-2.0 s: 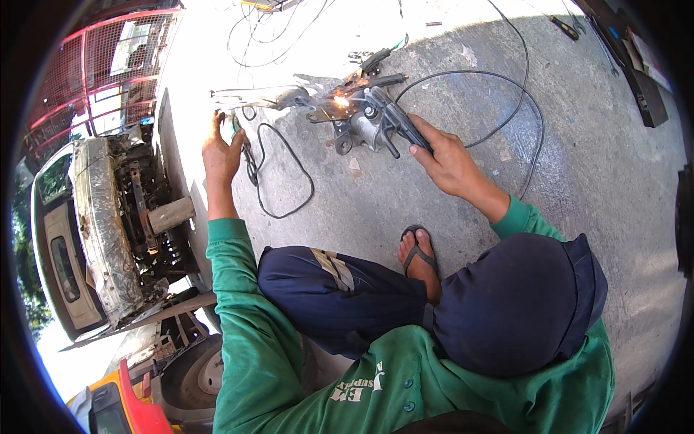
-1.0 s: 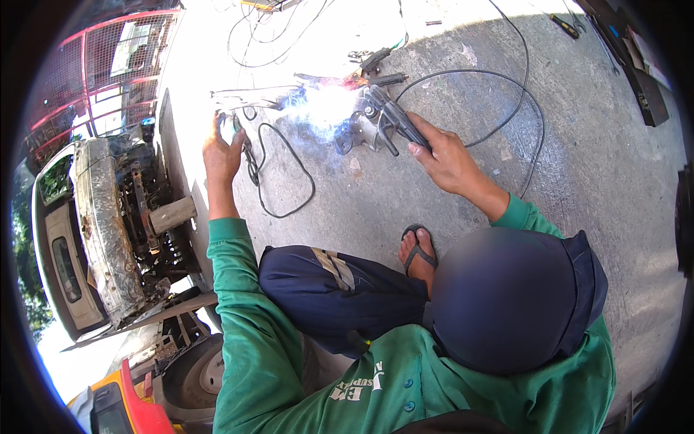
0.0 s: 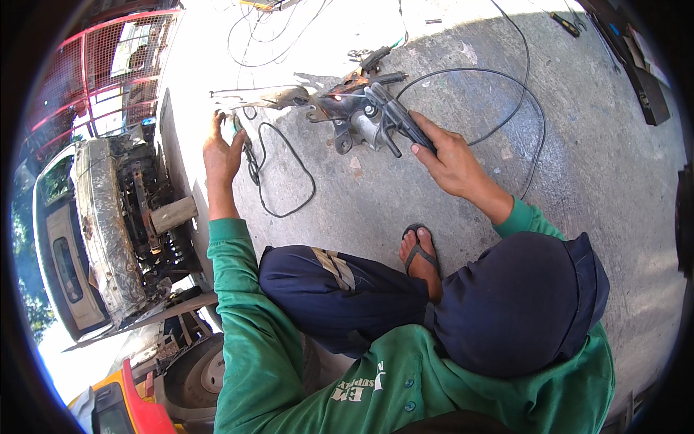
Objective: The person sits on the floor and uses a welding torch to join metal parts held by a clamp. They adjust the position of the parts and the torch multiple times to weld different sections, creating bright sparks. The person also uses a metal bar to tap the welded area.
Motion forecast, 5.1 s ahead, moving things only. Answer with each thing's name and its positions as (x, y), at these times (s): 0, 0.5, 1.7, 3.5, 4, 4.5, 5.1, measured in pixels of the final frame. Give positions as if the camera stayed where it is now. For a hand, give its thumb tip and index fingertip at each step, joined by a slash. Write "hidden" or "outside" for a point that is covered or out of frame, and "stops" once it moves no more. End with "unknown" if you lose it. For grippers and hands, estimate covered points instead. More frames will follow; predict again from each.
black welding electrode holder: (400, 115) (399, 116) (396, 117) (466, 98) (466, 93) (461, 92) (451, 101)
right hand: (416, 146)/(413, 112) (414, 146)/(412, 113) (413, 148)/(409, 115) (471, 137)/(481, 92) (471, 134)/(478, 89) (468, 135)/(474, 92) (463, 143)/(464, 102)

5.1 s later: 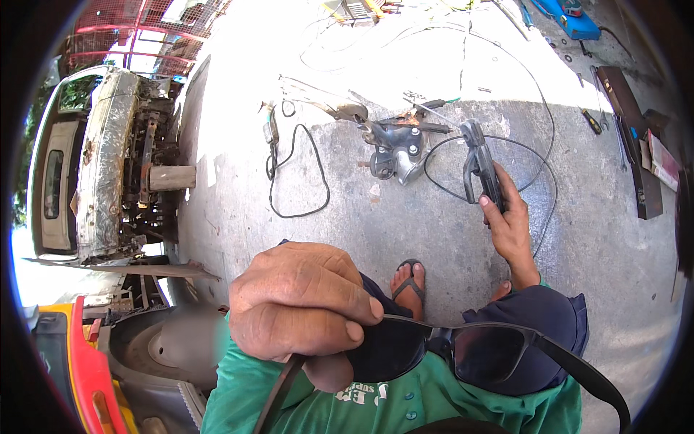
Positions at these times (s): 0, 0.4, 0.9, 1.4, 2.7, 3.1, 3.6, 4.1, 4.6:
black welding electrode holder: (483, 163) (484, 165) (475, 165) (477, 166) (443, 161) (446, 161) (482, 168) (502, 173) (493, 116)
steel locking pliers: (331, 104) (331, 104) (331, 104) (331, 104) (331, 104) (331, 104) (330, 109) (318, 120) (308, 139)
black sunglasses: (445, 349) (453, 365) (415, 333) hidden hidden hidden hidden hidden hidden
left hand: (356, 396)/(356, 329) outside/(304, 413) (286, 398)/(285, 374) outside/(218, 413) (236, 142)/(236, 133) (296, 129)/(285, 96) (288, 108)/(294, 94) (282, 126)/(285, 114) (284, 152)/(285, 140)
right hand: (482, 199)/(493, 167) (482, 199)/(492, 166) (477, 199)/(488, 166) (475, 200)/(487, 167) (446, 192)/(454, 168) (449, 195)/(456, 167) (484, 202)/(493, 172) (505, 208)/(513, 174) (514, 169)/(510, 108)

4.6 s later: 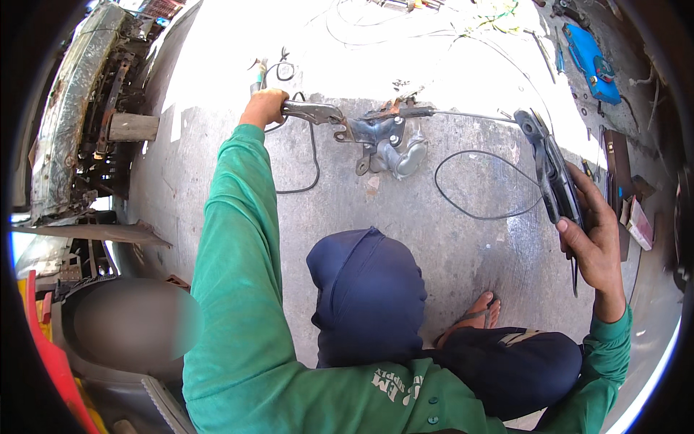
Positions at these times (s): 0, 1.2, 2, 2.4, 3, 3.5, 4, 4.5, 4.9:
black welding electrode holder: (551, 168) (410, 141) (404, 144) (403, 143) (406, 142) (406, 143) (403, 144) stops
steel locking pliers: (310, 112) (309, 144) stops
left hand: (277, 120)/(281, 107) (287, 166)/(279, 153) (288, 161)/(281, 143) stops
right hand: (557, 221)/(564, 166) (424, 182)/(425, 140) (415, 175)/(416, 139) (416, 174)/(416, 139) (417, 176)/(418, 138) (418, 176)/(420, 141) (416, 177)/(417, 142) stops

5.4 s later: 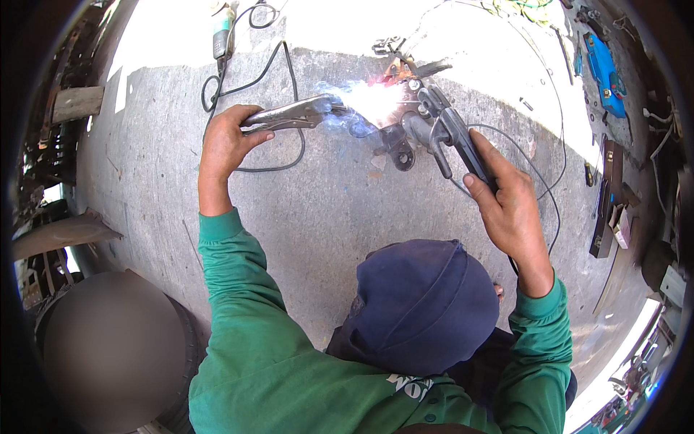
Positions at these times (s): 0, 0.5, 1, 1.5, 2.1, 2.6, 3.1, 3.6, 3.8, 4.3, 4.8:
black welding electrode holder: (454, 131) (453, 131) (453, 131) (453, 130) (451, 129) (451, 127) (450, 127) (450, 127) (450, 127) (556, 139) (549, 190)
steel locking pliers: (294, 114) (293, 114) (291, 114) (292, 114) (294, 113) (295, 113) (295, 113) (295, 114) (295, 113) (301, 117) (311, 162)
gray metal bracket assembly: (398, 123) (399, 123) (400, 124) (398, 125) (396, 124) (396, 124) (396, 124) (395, 126) (396, 125) (396, 119) (397, 141)
left hand: (269, 137)/(260, 113) (268, 136)/(259, 113) (268, 137)/(259, 113) (266, 137)/(256, 112) (266, 138)/(257, 112) (266, 138)/(258, 114) (267, 137)/(259, 114) (267, 138)/(259, 114) (267, 137)/(259, 114) (272, 150)/(267, 142) (287, 197)/(275, 181)
right hand: (469, 178)/(473, 134) (469, 178)/(474, 134) (468, 177)/(474, 135) (469, 177)/(473, 134) (468, 176)/(473, 132) (469, 173)/(473, 130) (468, 172)/(472, 131) (467, 174)/(471, 133) (468, 174)/(472, 132) (568, 195)/(575, 148) (563, 241)/(566, 193)

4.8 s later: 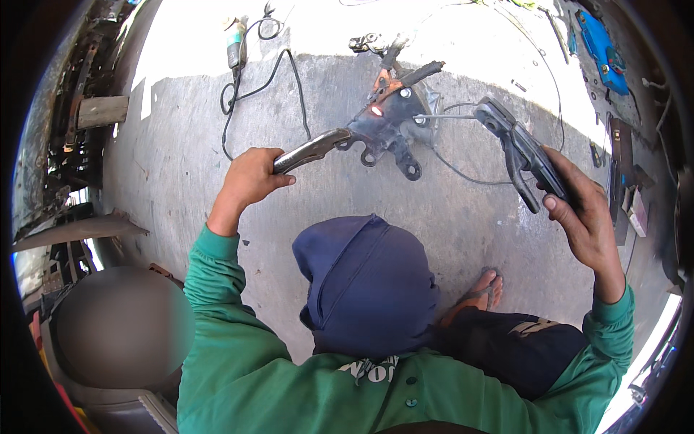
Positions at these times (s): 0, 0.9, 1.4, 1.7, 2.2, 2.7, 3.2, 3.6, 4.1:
black welding electrode holder: (524, 150) (475, 152) (459, 146) (456, 142) stops
right hand: (546, 202)/(544, 153) (491, 185)/(491, 147) (475, 178)/(475, 141) (474, 176)/(473, 139) stops

